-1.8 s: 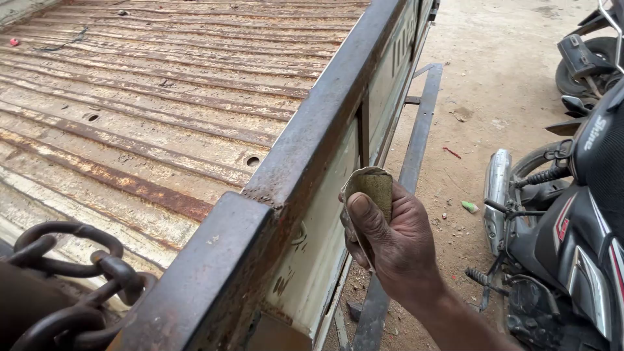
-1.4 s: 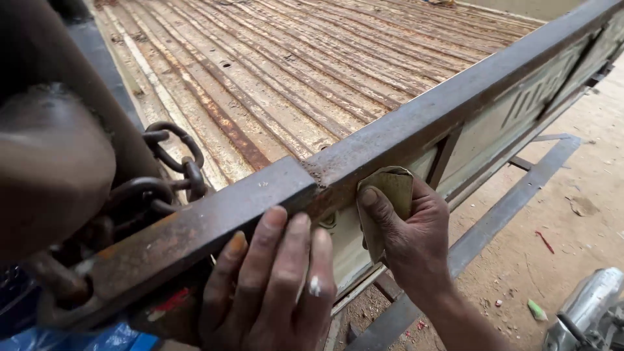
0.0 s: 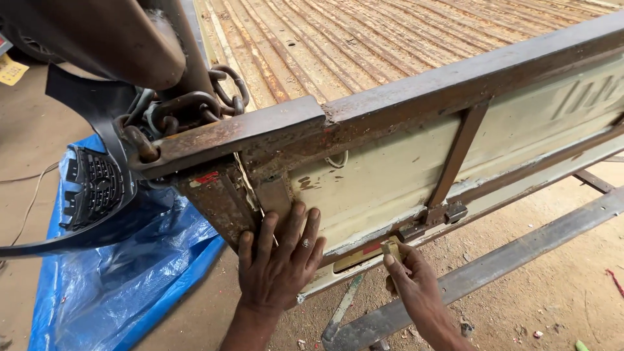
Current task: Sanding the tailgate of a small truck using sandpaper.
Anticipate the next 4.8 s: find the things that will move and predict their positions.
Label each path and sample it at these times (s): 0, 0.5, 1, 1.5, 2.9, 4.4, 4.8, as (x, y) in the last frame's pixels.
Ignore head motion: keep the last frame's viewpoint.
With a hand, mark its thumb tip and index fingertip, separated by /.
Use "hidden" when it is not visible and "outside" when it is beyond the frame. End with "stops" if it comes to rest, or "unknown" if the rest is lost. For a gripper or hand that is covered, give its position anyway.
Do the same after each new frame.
folded yellowish sandpaper: (393, 250) (385, 253) (361, 266) (374, 254) (349, 262) (377, 236) (378, 238)
left hand: (320, 240)/(317, 214) (309, 254)/(302, 227) (302, 253)/(300, 233) (300, 252)/(301, 232) unknown
right hand: (392, 259)/(387, 253) (379, 245)/(373, 249) (360, 253)/(351, 260) (366, 245)/(354, 254) (351, 253)/(348, 252) (390, 237)/(375, 239) (376, 252)/(366, 251)

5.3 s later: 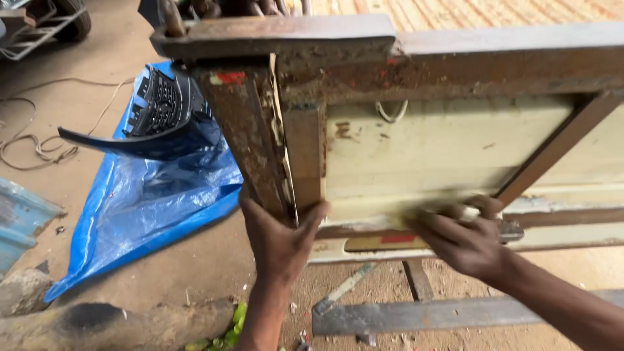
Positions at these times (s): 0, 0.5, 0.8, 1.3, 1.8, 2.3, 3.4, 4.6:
folded yellowish sandpaper: (409, 218) (342, 216) (407, 209) (338, 219) (377, 221) (431, 233) (373, 226) (374, 231)
left hand: (315, 200)/(254, 173) (316, 210)/(254, 177) (313, 206)/(258, 174) (321, 211)/(262, 182) (320, 224)/(272, 200) (335, 246)/(298, 218) (338, 237)/(320, 209) (333, 240)/(319, 204)
right hand: (400, 226)/(394, 219) (380, 212)/(366, 215) (428, 216)/(418, 208) (374, 229)/(365, 229) (368, 230)/(357, 234) (414, 239)/(405, 241) (402, 242)/(390, 235) (395, 233)/(392, 229)

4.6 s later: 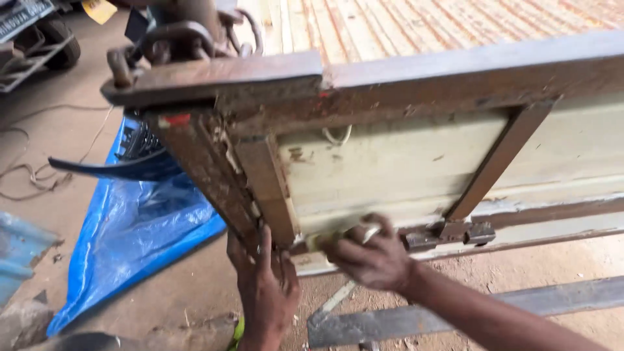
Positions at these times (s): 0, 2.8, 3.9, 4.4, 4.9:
folded yellowish sandpaper: (326, 241) (387, 221) (402, 224) (395, 222) hidden
left hand: (288, 254)/(262, 222) (317, 269)/(317, 243) (350, 266)/(356, 248) (360, 256)/(373, 223) (362, 249)/(372, 221)
right hand: (349, 241)/(342, 237) (418, 204)/(404, 210) (424, 206)/(415, 217) (424, 205)/(415, 215) (407, 214)/(401, 221)

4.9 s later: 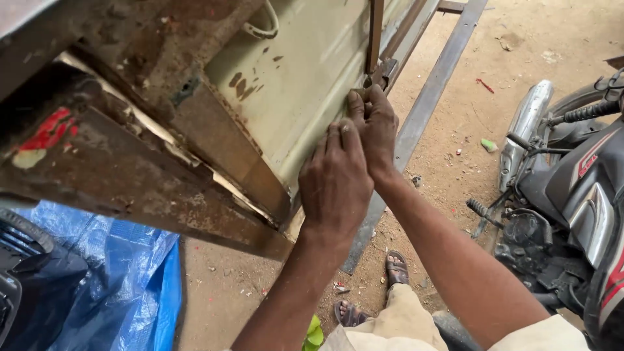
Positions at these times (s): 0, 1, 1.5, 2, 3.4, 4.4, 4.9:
folded yellowish sandpaper: hidden hidden hidden (343, 119) (364, 208) (354, 88) (404, 152)
left hand: (354, 146)/(343, 115) (401, 88)/(394, 96) (371, 93)/(363, 87) (336, 153)/(336, 140) (345, 201)/(338, 182) (312, 191)/(309, 190) (340, 143)/(339, 128)
right hand: (350, 95)/(350, 106) (345, 112)/(343, 110) (354, 111)/(355, 116) (356, 83)/(354, 98) (367, 221)/(344, 202) (352, 103)/(362, 72) (409, 153)/(402, 141)

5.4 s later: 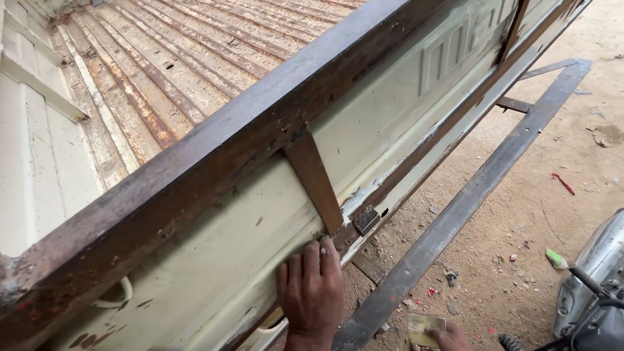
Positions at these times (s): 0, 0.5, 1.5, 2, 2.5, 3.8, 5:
folded yellowish sandpaper: (425, 330) (437, 305) (418, 306) (404, 296) outside outside (237, 329)
left hand: (329, 251)/(323, 241) (339, 239)/(330, 235) (343, 312)/(318, 280) outside outside outside outside
right hand: (426, 329)/(422, 316) (440, 304)/(438, 303) (416, 300)/(407, 289) (402, 280)/(389, 272) outside/(284, 341) outside (261, 304)/(253, 298)

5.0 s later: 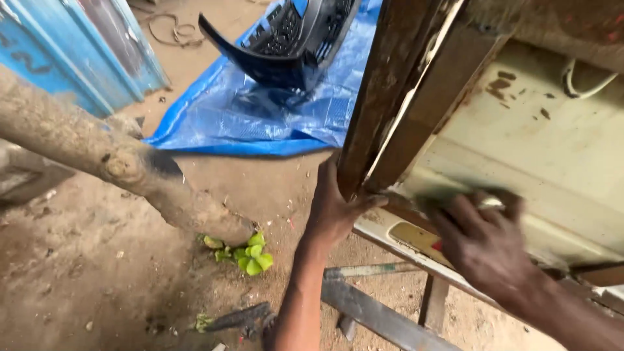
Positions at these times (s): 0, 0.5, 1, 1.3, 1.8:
folded yellowish sandpaper: (423, 203) (401, 199) (443, 212) (424, 199) (428, 206)
left hand: (392, 206)/(356, 159) (417, 217)/(366, 158) (390, 194)/(348, 157) (390, 188)/(355, 150) (380, 180)/(342, 151)
right hand: (464, 215)/(460, 205) (433, 224)/(408, 204) (433, 223)/(417, 221) (426, 211)/(413, 208) (430, 235)/(413, 208)

